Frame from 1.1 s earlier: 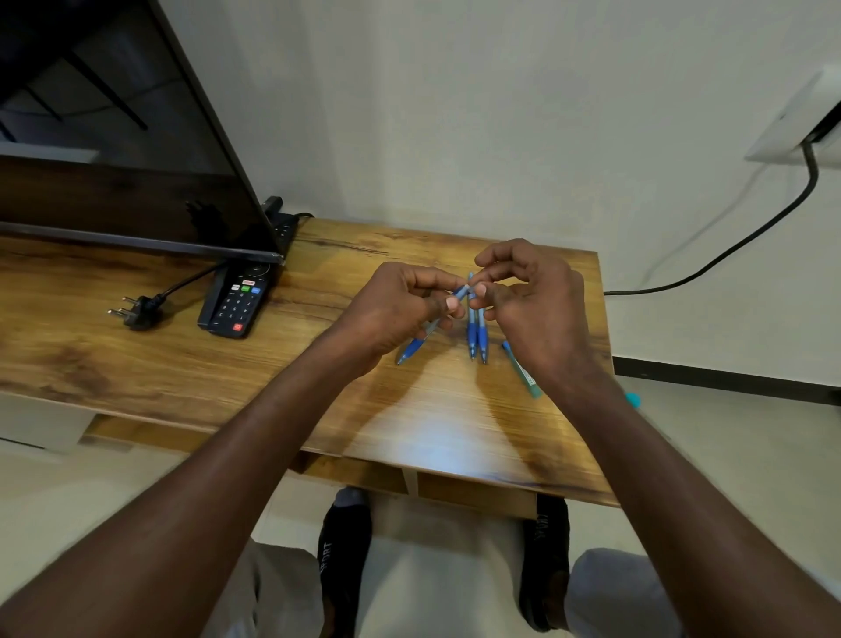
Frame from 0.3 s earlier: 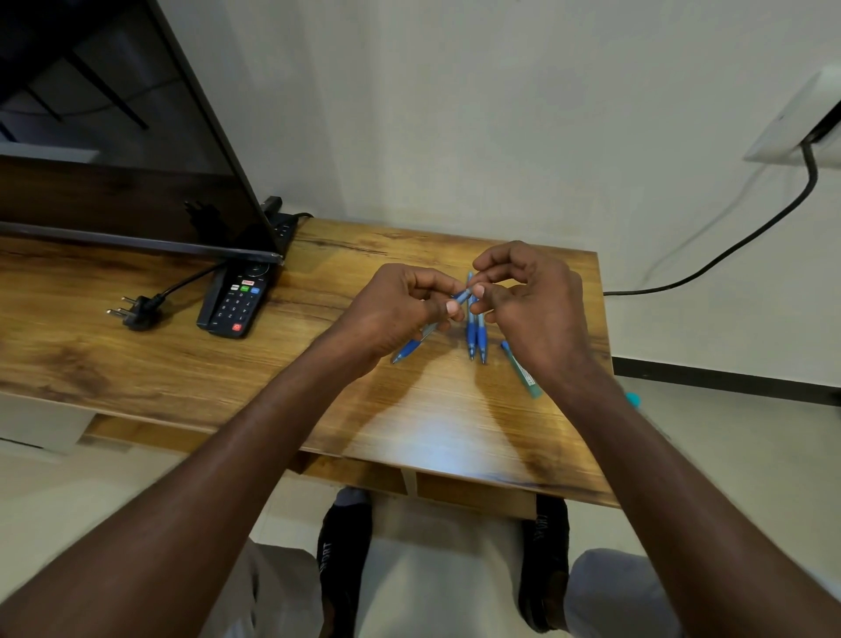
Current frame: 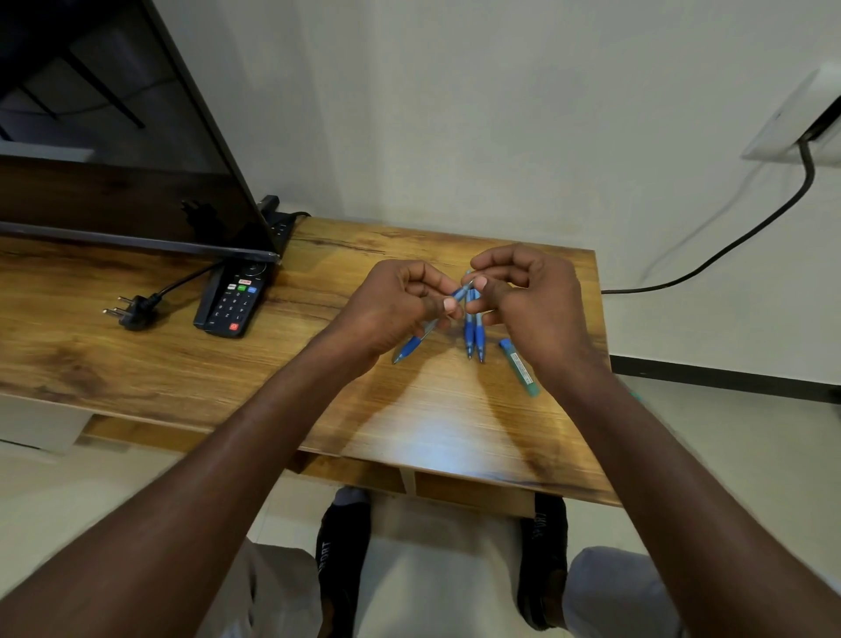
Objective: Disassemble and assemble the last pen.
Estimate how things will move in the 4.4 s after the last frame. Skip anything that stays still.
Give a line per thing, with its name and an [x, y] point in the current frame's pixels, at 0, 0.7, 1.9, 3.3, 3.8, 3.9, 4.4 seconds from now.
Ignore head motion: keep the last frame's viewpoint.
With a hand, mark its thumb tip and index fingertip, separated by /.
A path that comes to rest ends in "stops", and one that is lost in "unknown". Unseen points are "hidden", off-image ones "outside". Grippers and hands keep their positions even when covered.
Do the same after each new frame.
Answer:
blue mechanical pen: [432, 324] [441, 324] [475, 299] [530, 286] [528, 287] stops
left hand: [452, 304]/[452, 296] [456, 299]/[445, 285] [465, 323]/[466, 330] [469, 290]/[472, 331] stops
right hand: [484, 280]/[479, 268] [472, 292]/[472, 274] [509, 243]/[471, 262] [575, 240]/[547, 247] stops

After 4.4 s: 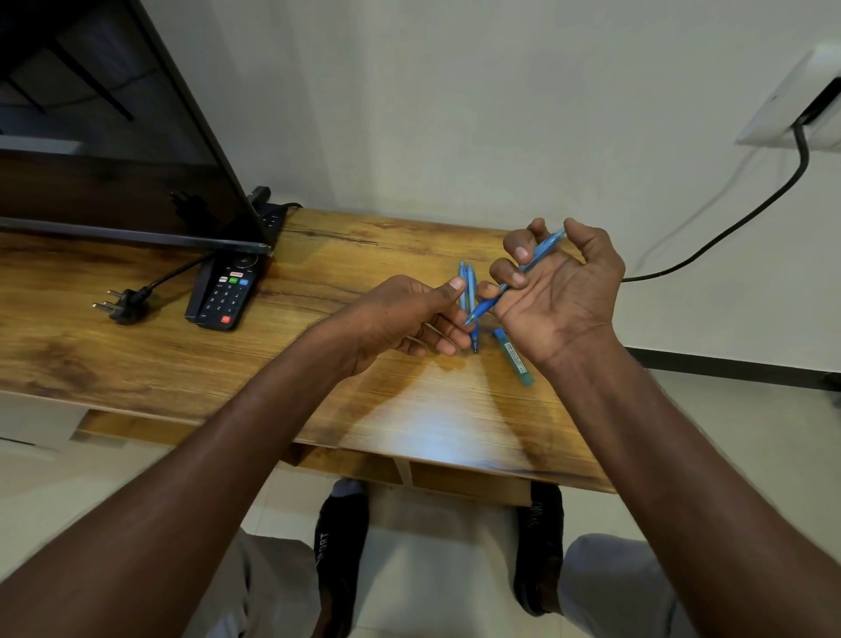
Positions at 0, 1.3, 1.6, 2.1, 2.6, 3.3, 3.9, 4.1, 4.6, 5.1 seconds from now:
blue mechanical pen: [515, 278] [509, 278] [508, 280] [509, 280] [511, 281] [506, 286] [439, 281] [433, 298] [451, 302] [453, 305]
left hand: [460, 279]/[465, 326] [463, 280]/[466, 326] [463, 279]/[466, 325] [463, 277]/[465, 324] [464, 277]/[466, 327] [478, 303]/[469, 326] [440, 319]/[422, 323] [441, 327]/[422, 334] [460, 327]/[436, 342] [462, 331]/[443, 339]
right hand: [561, 226]/[533, 233] [553, 223]/[525, 231] [552, 226]/[526, 232] [551, 226]/[525, 232] [552, 229]/[530, 236] [541, 229]/[527, 240] [515, 287]/[505, 264] [504, 311]/[493, 297] [502, 337]/[509, 325] [508, 334]/[523, 317]

